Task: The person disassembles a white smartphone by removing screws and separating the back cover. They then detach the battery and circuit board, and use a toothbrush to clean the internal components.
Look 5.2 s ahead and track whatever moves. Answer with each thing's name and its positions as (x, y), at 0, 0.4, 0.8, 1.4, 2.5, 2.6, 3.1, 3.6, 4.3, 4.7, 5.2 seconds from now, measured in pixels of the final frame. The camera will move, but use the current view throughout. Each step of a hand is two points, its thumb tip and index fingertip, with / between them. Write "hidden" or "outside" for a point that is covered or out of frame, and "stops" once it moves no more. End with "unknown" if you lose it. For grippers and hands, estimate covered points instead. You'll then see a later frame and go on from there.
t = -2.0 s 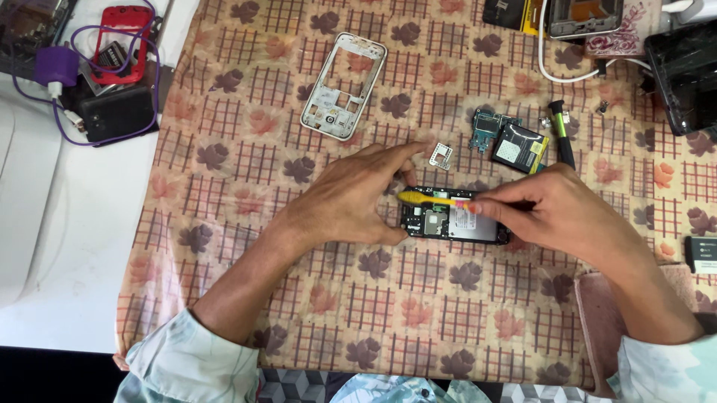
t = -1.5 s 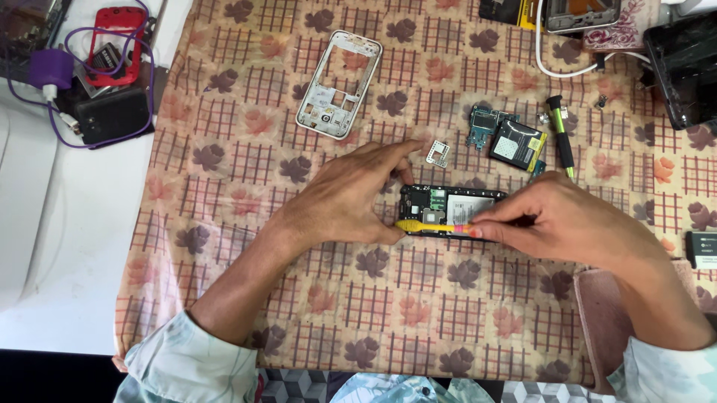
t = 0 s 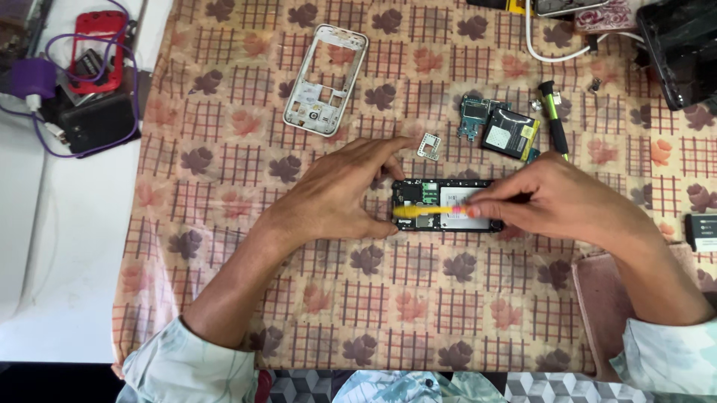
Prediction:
yellow and pink toothbrush: (456, 209) (468, 224) (466, 208) (486, 229) (495, 223) (484, 207) (479, 229) (543, 222) (476, 205) (481, 186) (532, 200)
left hand: (389, 236)/(411, 134) (391, 236)/(408, 138) (390, 235)/(408, 137) (389, 235)/(409, 142) (392, 248)/(410, 190) (400, 251)/(405, 193) (398, 241)/(403, 191) stops
right hand: (489, 211)/(474, 206) (491, 215)/(476, 211) (486, 214)/(479, 207) (514, 224)/(498, 218) (523, 215)/(511, 213) (512, 215)/(495, 210) (517, 230)/(504, 229) (556, 222)/(545, 222) (510, 209)/(500, 199) (517, 193)/(508, 185) (569, 212)/(563, 211)

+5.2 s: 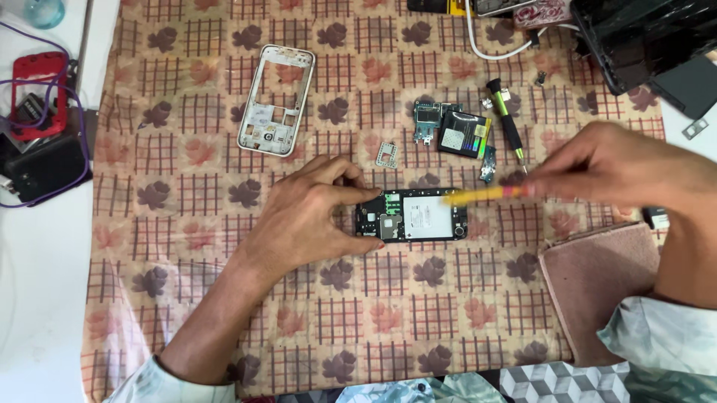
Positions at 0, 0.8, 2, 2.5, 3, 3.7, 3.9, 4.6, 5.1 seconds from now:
yellow and pink toothbrush: (504, 191) (515, 145) (430, 200) (449, 229) (466, 222) (469, 203) (424, 186) (449, 188) (471, 223)
black phone chassis: (412, 216) (419, 209) (425, 212) (426, 200) (416, 192) stops
left hand: (375, 248)/(373, 196) (386, 241)/(366, 193) (387, 246)/(371, 130) (382, 251)/(375, 138) (397, 253)/(387, 172) (393, 259)/(390, 175) (394, 252)/(382, 150) (390, 249)/(377, 149) (393, 248)/(375, 143)
right hand: (540, 200)/(535, 199) (542, 156)/(540, 151) (464, 208)/(441, 206) (486, 232)/(463, 224) (490, 228)/(474, 217) (479, 211)/(462, 202) (456, 199)/(443, 191) (475, 196)/(458, 189) (512, 208)/(493, 204)

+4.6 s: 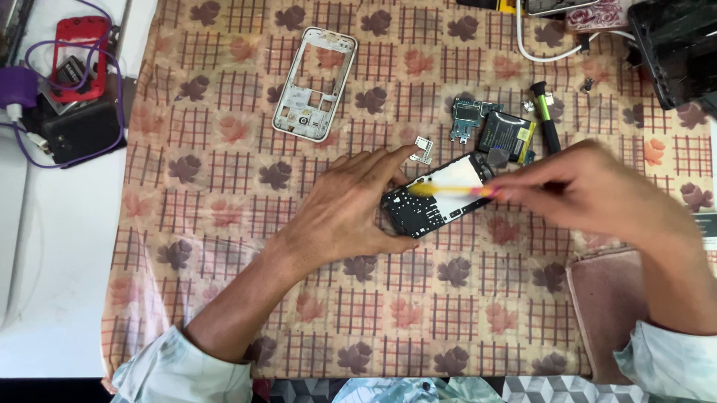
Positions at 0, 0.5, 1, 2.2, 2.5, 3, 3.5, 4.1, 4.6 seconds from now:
yellow and pink toothbrush: (473, 190) (490, 228) (506, 188) (509, 219) (521, 217) (581, 80) (533, 106) (468, 222) (456, 199)
black phone chassis: (438, 195) (440, 195) (437, 198) (422, 208) (421, 207) (431, 202) (424, 203) (433, 210) (435, 216)
left hand: (408, 246)/(405, 144) (411, 245)/(404, 137) (403, 246)/(404, 148) (377, 252)/(393, 153) (373, 251)/(393, 153) (386, 233)/(398, 186) (391, 200)/(395, 177) (399, 250)/(410, 192) (387, 251)/(405, 173)
right hand: (500, 201)/(482, 192) (534, 217)/(515, 211) (535, 199)/(520, 189) (539, 219)/(516, 212) (537, 219)/(516, 210) (591, 94)/(573, 99) (554, 113)/(537, 120) (500, 197)/(489, 189) (487, 217)/(463, 207)

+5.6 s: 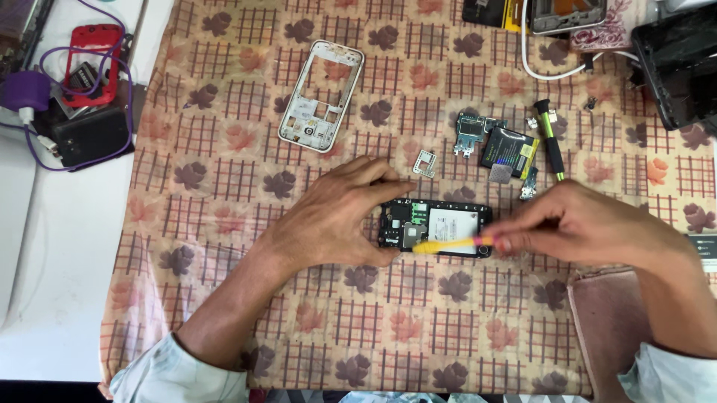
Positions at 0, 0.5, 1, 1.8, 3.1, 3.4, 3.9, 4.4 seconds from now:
yellow and pink toothbrush: (476, 241) (598, 102) (516, 134) (495, 133) (461, 176) (464, 184) (477, 174) (502, 163)
black phone chassis: (436, 227) (440, 226) (433, 234) (434, 234) (436, 242) stops
blue-green main circuit board: (470, 131) (470, 131) (470, 131) (470, 131) (418, 182) (419, 171) stops
black battery with yellow label: (510, 151) (510, 151) (500, 153) (539, 109) (537, 116) stops
left hand: (390, 265)/(407, 189) (389, 239)/(388, 226) (402, 258)/(385, 204) (404, 235)/(394, 204) (402, 193)/(409, 152) (403, 198)/(408, 148) (398, 197)/(403, 151) (395, 195)/(402, 153)
right hand: (513, 227)/(488, 222) (572, 134)/(586, 154) (516, 165)/(532, 146) (518, 139)/(516, 107) (496, 183)/(483, 173) (499, 197)/(483, 183) (514, 181)/(501, 170) (538, 179)/(520, 176)

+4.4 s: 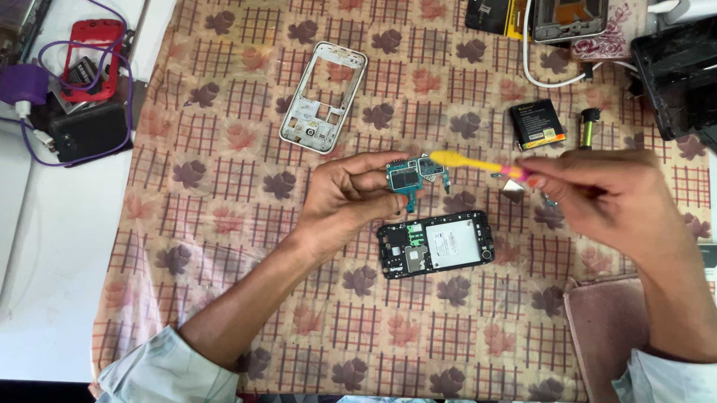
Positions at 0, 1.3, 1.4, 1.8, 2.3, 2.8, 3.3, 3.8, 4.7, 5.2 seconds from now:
yellow and pink toothbrush: (502, 169) (423, 228) (439, 194) (454, 208) (525, 114) (508, 124) (513, 126) stops
blue-green main circuit board: (416, 176) (388, 206) (388, 202) (385, 200) (389, 203) (396, 202) (399, 212) (424, 230) (436, 216) (431, 221)
small solid metal shield plate: (514, 185) (514, 185) (514, 185) (514, 185) (514, 185) (514, 185) (507, 192) (454, 229) (418, 217) (423, 213)
left hand: (394, 198)/(402, 157) (335, 143)/(442, 178) (334, 146)/(429, 174) (336, 145)/(427, 182) (403, 182)/(414, 181) (363, 155)/(417, 177) (383, 183)/(423, 189) (416, 229)/(437, 206) (423, 209)/(444, 185) (425, 219)/(442, 191)
right hand: (537, 186)/(519, 182) (472, 232)/(452, 227) (480, 226)/(461, 215) (504, 221)/(484, 209) (546, 149)/(535, 133) (527, 197)/(529, 187) (510, 200)/(506, 178) (466, 238)/(454, 222) (452, 221)/(452, 203) (452, 231)/(448, 220)

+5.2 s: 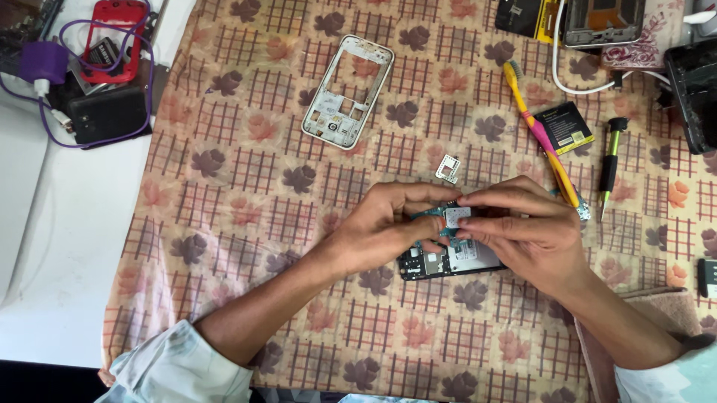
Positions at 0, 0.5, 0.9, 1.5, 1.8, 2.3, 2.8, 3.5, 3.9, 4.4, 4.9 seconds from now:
blue-green main circuit board: (444, 223) (443, 227) (441, 233) (445, 233) (443, 234) (444, 237) (445, 238) (442, 233) (437, 226) stops
small solid metal shield plate: (457, 217) (455, 220) (452, 227) (457, 226) (455, 230) (454, 233) (455, 230) (455, 227) stops
left hand: (439, 220)/(457, 194) (441, 235)/(457, 206) (438, 243)/(452, 220) (448, 237)/(459, 214) (441, 248)/(457, 216) (435, 241)/(452, 218) (443, 243)/(457, 218) (435, 245)/(454, 219) (435, 242)/(454, 209) (437, 236)/(455, 206) (437, 234)/(453, 204)

